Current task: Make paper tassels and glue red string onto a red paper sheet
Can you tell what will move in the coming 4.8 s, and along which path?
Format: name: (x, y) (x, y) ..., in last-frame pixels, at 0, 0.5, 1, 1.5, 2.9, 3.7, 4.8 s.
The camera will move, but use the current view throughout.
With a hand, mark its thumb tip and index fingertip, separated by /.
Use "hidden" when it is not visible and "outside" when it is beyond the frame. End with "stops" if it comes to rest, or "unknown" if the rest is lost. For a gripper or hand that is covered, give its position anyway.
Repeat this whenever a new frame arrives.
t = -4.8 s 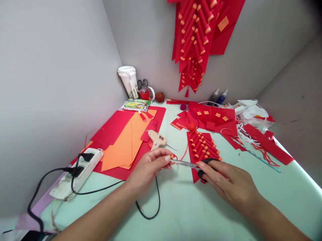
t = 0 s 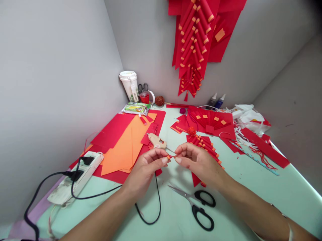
left hand: (170, 159)/(168, 157) (172, 160)/(169, 160) stops
right hand: (176, 159)/(176, 156) (178, 156)/(177, 159) (179, 157)/(175, 153) (178, 159)/(176, 158) (178, 160)/(178, 160) (182, 160)/(178, 161) (182, 162)/(177, 162)

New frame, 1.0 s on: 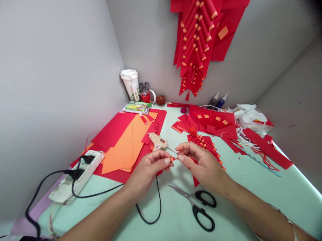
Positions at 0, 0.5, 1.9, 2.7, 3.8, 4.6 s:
right hand: (180, 157)/(176, 153) (179, 159)/(177, 158) (179, 160)/(179, 160) (183, 160)/(179, 161) stops

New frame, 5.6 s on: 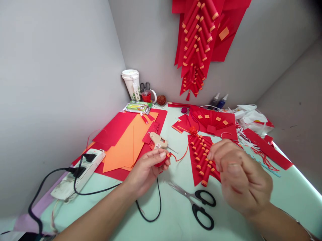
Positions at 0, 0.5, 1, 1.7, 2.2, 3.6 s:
left hand: (168, 154)/(168, 156) (171, 160)/(168, 157) (173, 161)/(170, 157) (169, 158)/(168, 156) (172, 162)/(170, 157) (170, 156)/(169, 155)
right hand: (226, 163)/(226, 182) (284, 161)/(286, 174) (295, 239)/outside (182, 169)/(184, 171) (186, 163)/(189, 164) (183, 164)/(181, 158)

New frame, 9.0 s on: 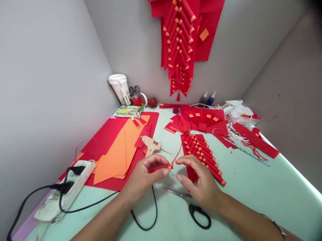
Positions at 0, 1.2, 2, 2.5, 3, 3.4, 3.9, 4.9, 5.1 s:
black-handled scissors: (189, 198) (188, 200) (193, 206) (195, 207) (199, 195) (198, 187) stops
small red paper tassel with orange band: (162, 168) (157, 166) (154, 165) (155, 165) (157, 167) stops
red string: (177, 155) (174, 159) (171, 162) (172, 159) stops
left hand: (169, 170)/(167, 165) (166, 166)/(164, 163) (164, 164)/(162, 162) (163, 163)/(162, 162) (164, 166)/(161, 163) stops
right hand: (180, 176)/(177, 165) (181, 187)/(182, 186) (206, 213)/(192, 209) (214, 207)/(195, 209) (207, 207)/(191, 196) (204, 201)/(191, 187) (203, 199)/(189, 186) stops

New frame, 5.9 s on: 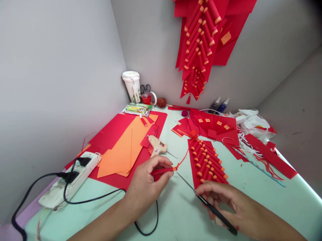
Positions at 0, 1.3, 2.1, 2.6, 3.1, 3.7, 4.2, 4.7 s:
black-handled scissors: (203, 200) (203, 201) (210, 202) (206, 203) (216, 216) (215, 212) (229, 182) (240, 167)
left hand: (171, 171)/(170, 168) (171, 171)/(173, 168) (170, 174)/(179, 173) (170, 174)/(177, 174) (168, 169)/(171, 164) (169, 170)/(170, 164) (169, 171)/(171, 166) (173, 174)/(175, 172)
right hand: (211, 219)/(195, 199) (209, 212)/(198, 203) (226, 199)/(207, 203) (224, 208)/(203, 201) (244, 231)/(211, 224) (242, 224)/(210, 218) (243, 189)/(219, 185) (240, 174)/(238, 169)

